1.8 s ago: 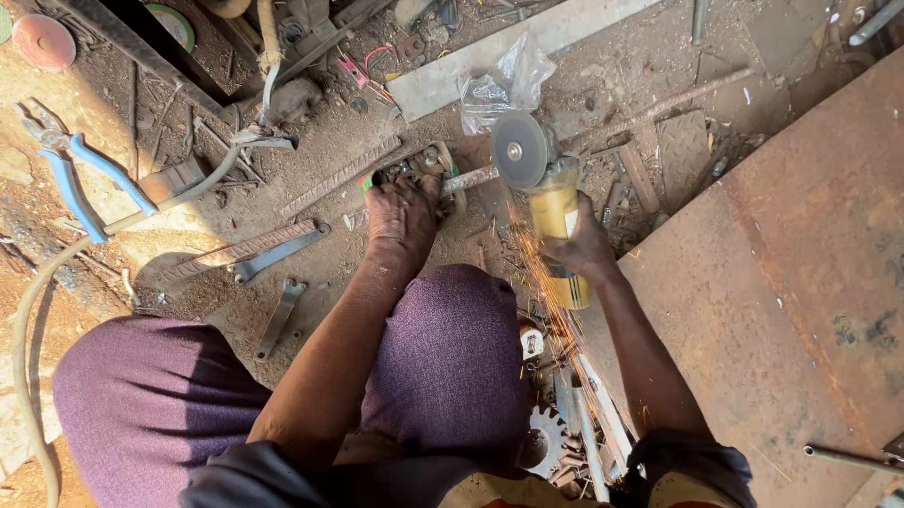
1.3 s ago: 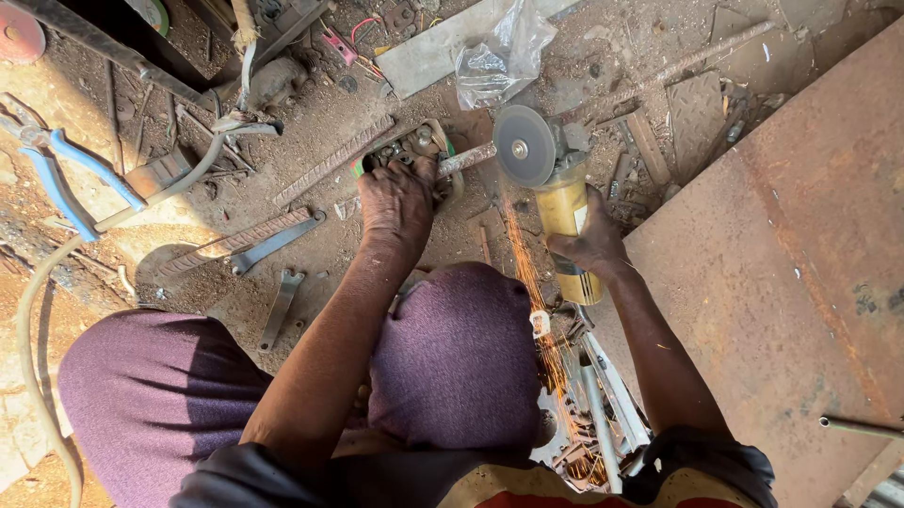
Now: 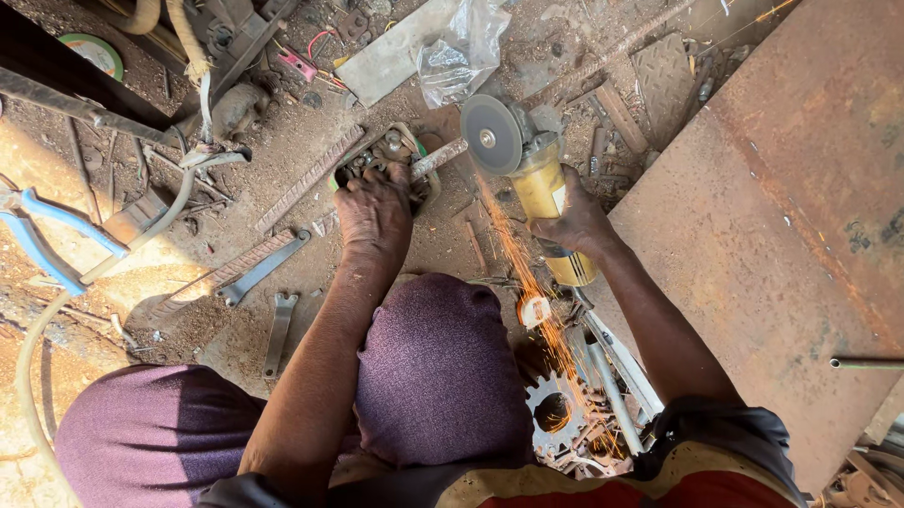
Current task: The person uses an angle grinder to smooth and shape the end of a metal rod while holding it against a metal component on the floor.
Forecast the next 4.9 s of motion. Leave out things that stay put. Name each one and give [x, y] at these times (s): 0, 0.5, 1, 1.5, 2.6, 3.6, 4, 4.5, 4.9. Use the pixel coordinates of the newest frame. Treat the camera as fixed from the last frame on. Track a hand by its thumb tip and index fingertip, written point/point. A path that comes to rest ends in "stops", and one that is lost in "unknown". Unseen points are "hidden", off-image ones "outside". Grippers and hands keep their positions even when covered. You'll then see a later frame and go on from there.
yellow angle grinder: [538, 186] [563, 191] [561, 169] [553, 183] [531, 189] [532, 188] [533, 188] [528, 191] [521, 193]
short rebar piece: [412, 171] [431, 166] [440, 161] [427, 169] [395, 171] [402, 176] [404, 175] [400, 177] [396, 176]
left hand: [389, 203]/[386, 169] [414, 195]/[403, 163] [421, 192]/[411, 157] [404, 208]/[398, 168] [377, 193]/[367, 160] [386, 197]/[381, 163] [386, 197]/[388, 159] [377, 197]/[379, 163] [376, 195]/[378, 154]
right hand: [533, 227]/[558, 167] [550, 226]/[569, 174] [550, 209]/[564, 149] [546, 223]/[566, 167] [530, 236]/[554, 176] [530, 233]/[556, 170] [531, 235]/[555, 171] [523, 232]/[545, 178] [517, 234]/[542, 177]

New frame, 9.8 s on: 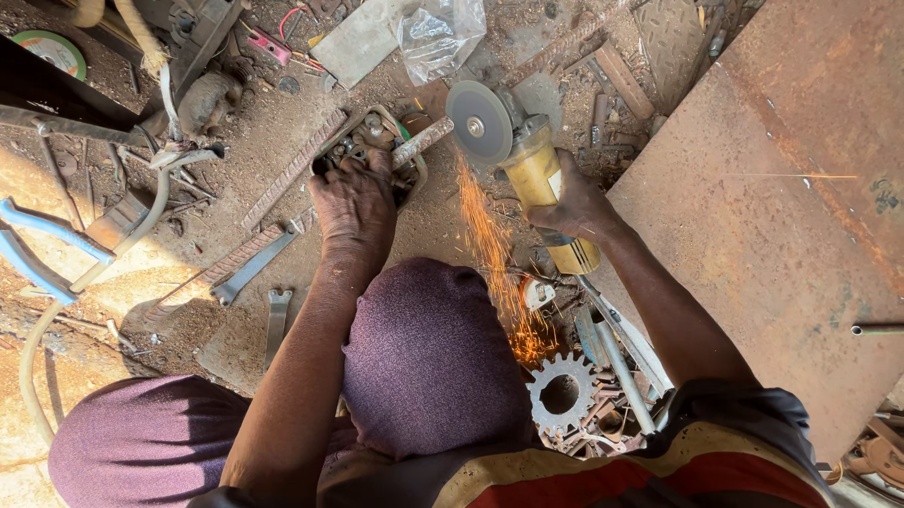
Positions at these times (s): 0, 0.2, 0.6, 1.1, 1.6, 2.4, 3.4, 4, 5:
yellow angle grinder: [531, 168] [533, 166] [533, 163] [534, 159] [536, 161] [530, 143] [547, 167] [541, 155] [543, 155]
short rebar piece: [393, 158] [396, 159] [398, 158] [403, 158] [403, 159] [411, 162] stops
left hand: [376, 192]/[368, 158] [375, 192]/[368, 156] [375, 194]/[370, 160] [383, 189]/[375, 163] [386, 188]/[370, 153] [407, 186]/[391, 169] [395, 194]/[379, 164] stops
right hand: [531, 218]/[552, 152] [529, 215]/[550, 149] [531, 211]/[553, 142] [533, 207]/[555, 140] [533, 206]/[554, 142] [533, 198]/[549, 138] [545, 211]/[562, 150] [541, 198]/[556, 133] [546, 199]/[555, 136]

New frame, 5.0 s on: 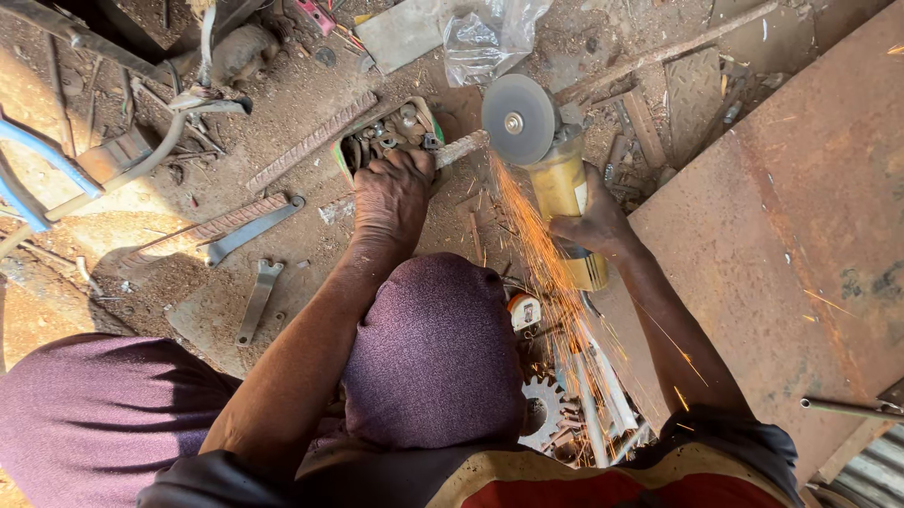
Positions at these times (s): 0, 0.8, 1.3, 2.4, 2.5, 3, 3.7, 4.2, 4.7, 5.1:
yellow angle grinder: [557, 181] [560, 184] [559, 185] [561, 187] [561, 187] [561, 190] [564, 198] [563, 201] [564, 189] [563, 187]
left hand: [408, 191]/[401, 158] [414, 192]/[405, 155] [419, 186]/[406, 159] [417, 187]/[407, 160] [415, 187]/[406, 159] [421, 185]/[407, 155] stops
right hand: [551, 224]/[572, 165] [553, 229]/[575, 167] [553, 231]/[575, 169] [555, 234]/[576, 174] [556, 234]/[576, 174] [554, 235]/[576, 174] [556, 243]/[580, 179] [557, 247]/[579, 184] [557, 235]/[581, 172] [556, 231]/[580, 168]

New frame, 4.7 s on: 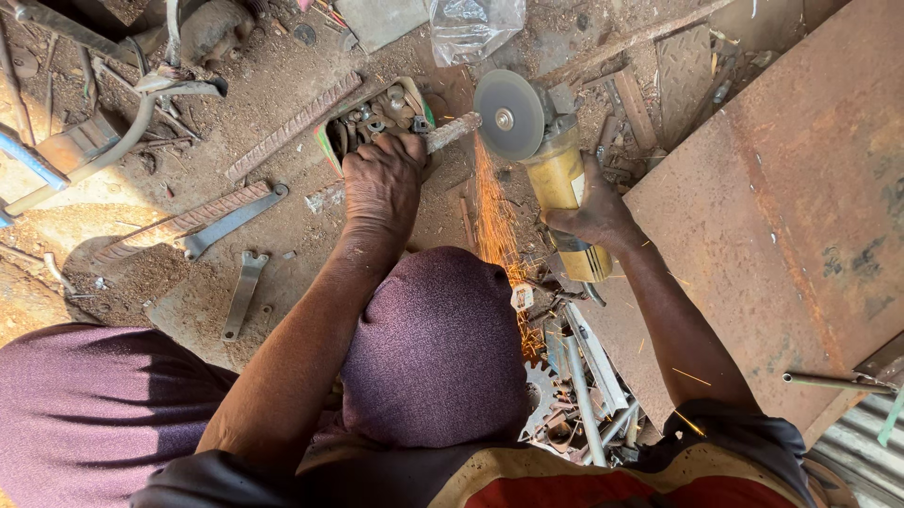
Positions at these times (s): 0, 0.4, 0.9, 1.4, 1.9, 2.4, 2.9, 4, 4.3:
yellow angle grinder: [555, 172] [554, 170] [554, 166] [555, 174] [553, 165] [551, 171] [583, 173] [614, 261] [629, 266]
short rebar piece: [424, 144] [424, 143] [426, 143] [425, 143] [425, 143] [423, 143] [423, 144] [122, 177] [134, 206]
left hand: [408, 168]/[394, 142] [413, 164]/[395, 143] [411, 168]/[396, 144] [405, 164]/[395, 141] [404, 169]/[395, 141] [410, 165]/[394, 140] [410, 168]/[393, 147] [124, 214]/[90, 180] [323, 257]/[322, 249]
right hand: [549, 219]/[572, 155] [548, 215]/[572, 151] [549, 213]/[572, 149] [551, 223]/[573, 159] [549, 215]/[572, 150] [549, 219]/[572, 154] [572, 215]/[592, 164] [582, 286]/[617, 260] [594, 289]/[628, 263]

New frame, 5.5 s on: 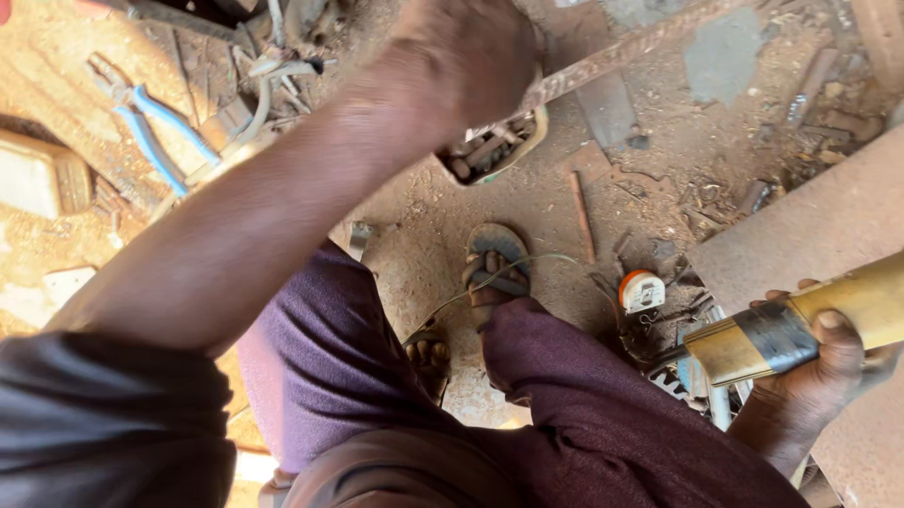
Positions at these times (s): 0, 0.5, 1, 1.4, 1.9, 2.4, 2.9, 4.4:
yellow angle grinder: [855, 308] [858, 259] [843, 266] [848, 276] [821, 248] [772, 154] [737, 122] [754, 122]
short rebar piece: hidden [325, 182] [458, 31] [573, 81] [569, 77] [537, 78] [544, 72] [390, 192]
long rebar rod: [636, 44] [640, 47] [640, 47] [664, 36] [620, 62] [626, 39] [630, 34] [620, 54]
left hand: [494, 80]/[461, 54] [327, 172]/[322, 176] [431, 62]/[438, 19] [588, 80]/[600, 43] [587, 74]/[596, 44] [548, 72]/[553, 54] [533, 85]/[540, 52] [504, 129]/[507, 103]
right hand: [818, 318]/[848, 293] [804, 280]/[863, 244] [788, 285]/[845, 255] [784, 300]/[847, 269] [769, 271]/[839, 230] [729, 196]/[799, 124] [704, 179]/[754, 107] [721, 173]/[775, 102]

